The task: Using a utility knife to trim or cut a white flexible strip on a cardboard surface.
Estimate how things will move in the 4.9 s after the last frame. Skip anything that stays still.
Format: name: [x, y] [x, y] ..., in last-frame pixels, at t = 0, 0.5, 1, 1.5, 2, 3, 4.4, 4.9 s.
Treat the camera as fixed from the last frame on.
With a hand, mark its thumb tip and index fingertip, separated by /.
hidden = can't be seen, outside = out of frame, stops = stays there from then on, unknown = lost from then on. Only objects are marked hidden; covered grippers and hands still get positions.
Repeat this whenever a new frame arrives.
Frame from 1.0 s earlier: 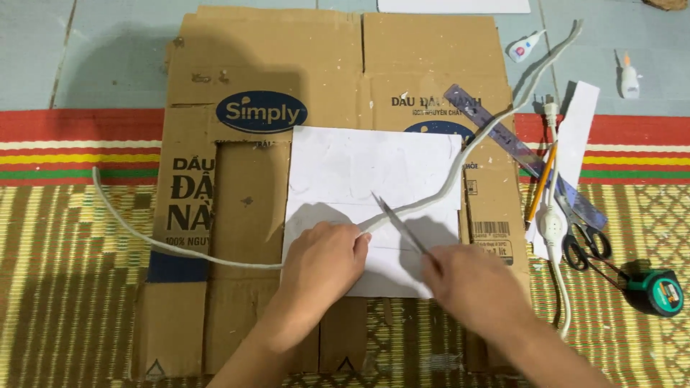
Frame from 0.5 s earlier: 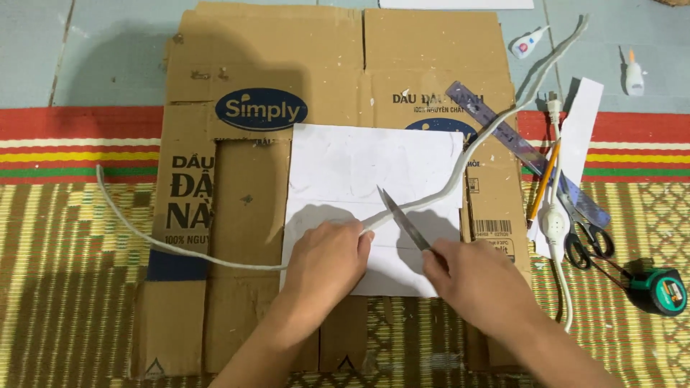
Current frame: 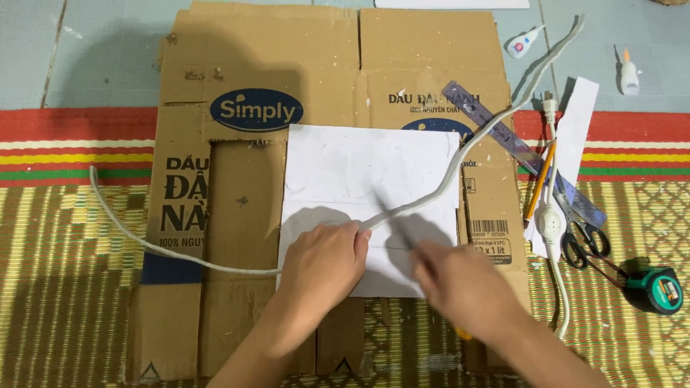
white flexible LED strip: [370, 223] [370, 225] [377, 231] [415, 202] [456, 179] [381, 257] [396, 215] [395, 215]
knife with yellow handle: [415, 247] [421, 239] [460, 204] [513, 188] [530, 185] hidden [401, 236] [402, 233]
left hand: [361, 233]/[354, 246] [362, 235]/[353, 252] [368, 240]/[360, 247] [263, 172]/[234, 161] [296, 177]/[422, 189] [325, 190]/[354, 189] [386, 217]/[391, 215] [384, 212]/[394, 214]
right hand: [417, 263]/[425, 279] [428, 260]/[433, 264] [455, 220]/[449, 228] [470, 212]/[470, 199] [481, 197]/[482, 200] [467, 226]/[440, 199] [418, 253]/[422, 172] [415, 250]/[424, 171]

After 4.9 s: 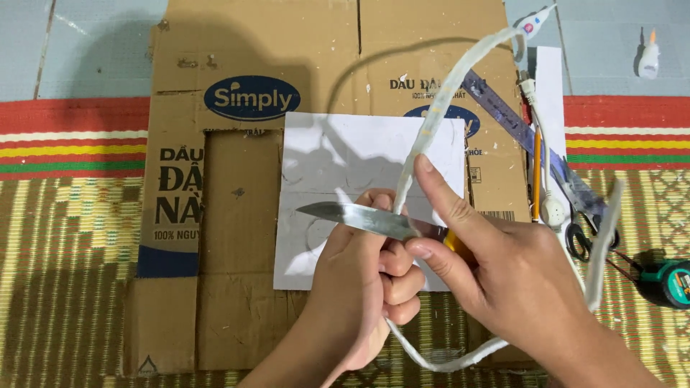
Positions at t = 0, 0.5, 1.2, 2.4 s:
left hand: [385, 206]/[395, 207] [392, 213]/[399, 209] [392, 200]/[410, 220] [398, 206]/[413, 212]

